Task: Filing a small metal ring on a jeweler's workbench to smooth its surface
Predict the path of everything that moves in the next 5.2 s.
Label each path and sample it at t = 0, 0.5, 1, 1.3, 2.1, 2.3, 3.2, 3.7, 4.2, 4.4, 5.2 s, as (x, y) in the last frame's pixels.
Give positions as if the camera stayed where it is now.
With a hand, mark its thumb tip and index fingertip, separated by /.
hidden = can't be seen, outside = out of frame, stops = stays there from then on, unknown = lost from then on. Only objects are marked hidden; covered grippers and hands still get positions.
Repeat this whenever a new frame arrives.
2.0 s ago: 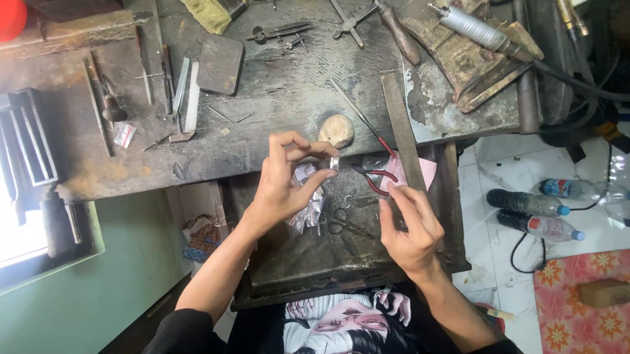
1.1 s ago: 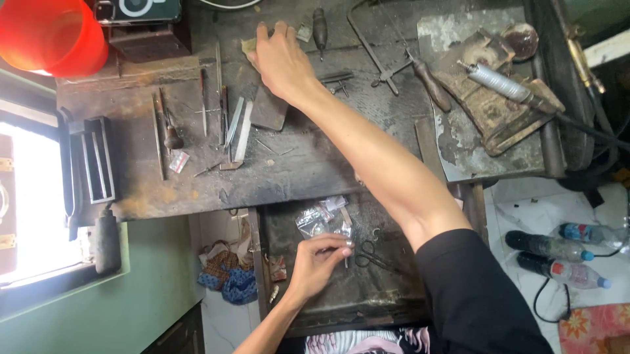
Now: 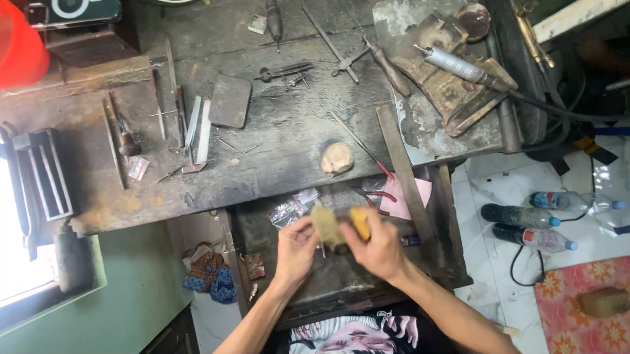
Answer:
small silver ring: hidden hidden (325, 222) (313, 225) (350, 184) (356, 173) (337, 171) (338, 172) (326, 173) (330, 170) (333, 168)
yellow-handled paintbrush: (343, 225) (347, 233) (373, 218) (351, 203) (229, 155) stops
left hand: (330, 228)/(327, 215) (307, 215)/(310, 209) (333, 231)/(330, 196) (323, 232)/(312, 216) (348, 189)/(345, 175) (354, 177)/(354, 166) (334, 175)/(332, 163) (339, 178)/(335, 165) (326, 175)/(330, 164) (324, 172)/(331, 162) (328, 174)/(334, 159)
right hand: (339, 228)/(350, 219) (350, 239)/(360, 235) (374, 223)/(384, 228) (351, 207)/(362, 211) (354, 191)/(353, 184) (355, 180)/(354, 178) (339, 171)/(341, 165) (338, 171)/(340, 167) (332, 171)/(333, 170) (332, 171)/(335, 164) (336, 169)/(337, 163)

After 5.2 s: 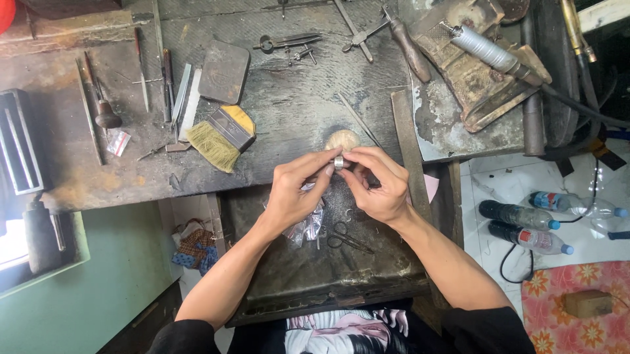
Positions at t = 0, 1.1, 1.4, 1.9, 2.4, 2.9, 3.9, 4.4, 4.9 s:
small silver ring: (339, 161) (337, 166) (336, 166) (307, 159) stops
yellow-handled paintbrush: (222, 136) (222, 136) (222, 136) (222, 136) (222, 136) (222, 136) (158, 137) (136, 138) (136, 138)
left hand: (332, 167)/(341, 152) (335, 174)/(330, 141) (333, 174)/(329, 146) (318, 168)/(310, 145) (357, 240)/(370, 215) (303, 244)/(312, 183) (196, 157)/(139, 128) (253, 144)/(250, 128) (317, 160)/(322, 142)
right hand: (342, 163)/(344, 156) (340, 164)/(342, 162) (342, 164)/(343, 163) (350, 169)/(349, 165) (378, 197)/(328, 212) (347, 242)/(335, 214) (357, 207)/(355, 193) (359, 201)/(357, 192) (361, 200)/(359, 192)

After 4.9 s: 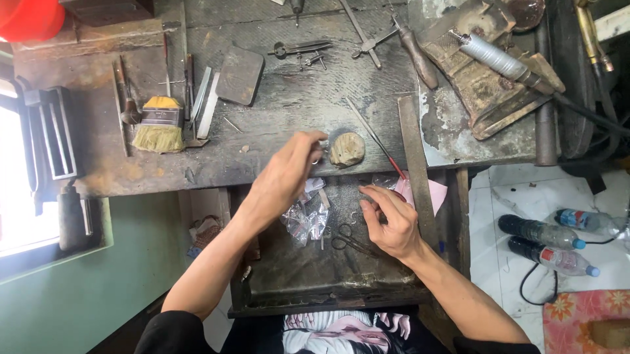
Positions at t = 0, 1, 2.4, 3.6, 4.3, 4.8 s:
left hand: (319, 158)/(325, 140) (347, 155)/(341, 141) (188, 111)/(172, 92) (171, 118)/(178, 109) (190, 123)/(186, 106) (242, 125)/(239, 118)

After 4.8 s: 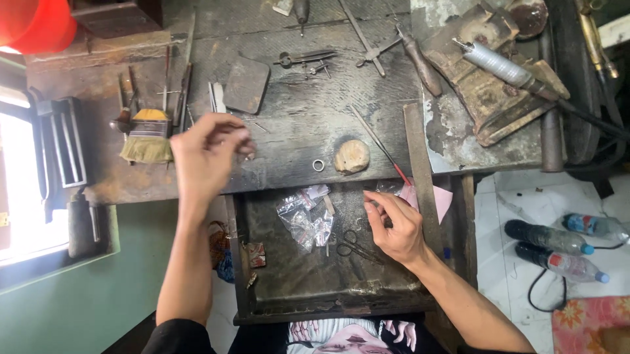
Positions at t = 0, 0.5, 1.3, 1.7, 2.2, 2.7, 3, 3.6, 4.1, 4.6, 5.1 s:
left hand: (248, 134)/(245, 127) (340, 161)/(344, 153) (355, 156)/(364, 149) (358, 159)/(365, 151) (347, 158)/(356, 156) (351, 154)/(357, 152) (359, 157)/(366, 156) (362, 157)/(371, 158) (355, 154)/(369, 159) (365, 155)/(366, 158) (364, 159)/(368, 161)

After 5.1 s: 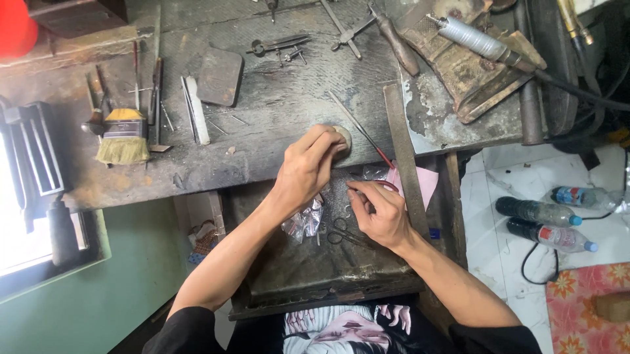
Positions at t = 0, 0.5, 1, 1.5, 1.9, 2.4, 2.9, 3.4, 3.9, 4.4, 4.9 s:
small silver ring: hidden (299, 154) (299, 154) (299, 154) (299, 154) (299, 154) (299, 154) (299, 154) (299, 154) (299, 154) (312, 151)
small jeweler's hammer: (157, 106) (157, 106) (154, 97) (253, 153) (340, 202) (382, 166) (363, 168) (360, 169) (365, 167) (431, 132) (438, 138)
left hand: (341, 144)/(345, 145) (180, 122)/(171, 114) (157, 130)/(150, 119) (298, 222)/(311, 202) (332, 205)/(331, 178) (339, 145)/(338, 145) (337, 144)/(337, 145) (336, 144)/(337, 145) (337, 146)/(337, 146) (298, 165)/(290, 137) (324, 157)/(319, 141)
right hand: (351, 188)/(348, 186) (348, 190)/(344, 186) (351, 192)/(346, 188) (336, 220)/(339, 197) (364, 212)/(363, 203) (395, 182)/(383, 166) (391, 190)/(371, 179) (387, 187)/(367, 174) (390, 187)/(372, 172) (442, 146)/(441, 137) (454, 167)/(461, 156)

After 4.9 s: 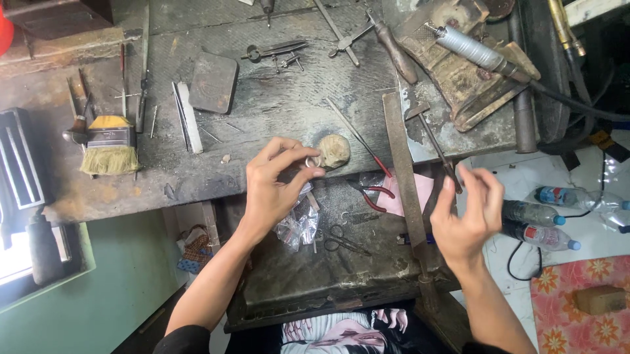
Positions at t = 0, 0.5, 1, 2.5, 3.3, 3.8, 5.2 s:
small silver ring: (311, 161) (338, 150) stops
large flat metal file: (406, 172) (404, 172) (404, 169) (366, 207) (348, 153) (332, 103) (366, 176)
left hand: (324, 169)/(319, 153) (349, 161)/(340, 152) (336, 156)/(338, 153) (336, 157)/(335, 153) (335, 151)/(335, 151) (336, 152)/(336, 156) (336, 153)/(336, 157)
right hand: (453, 177)/(460, 166) (406, 231)/(421, 212) (404, 224)/(412, 200) (379, 258)/(379, 237) (362, 208)/(361, 187) (353, 169)/(348, 150) (378, 231)/(375, 214)

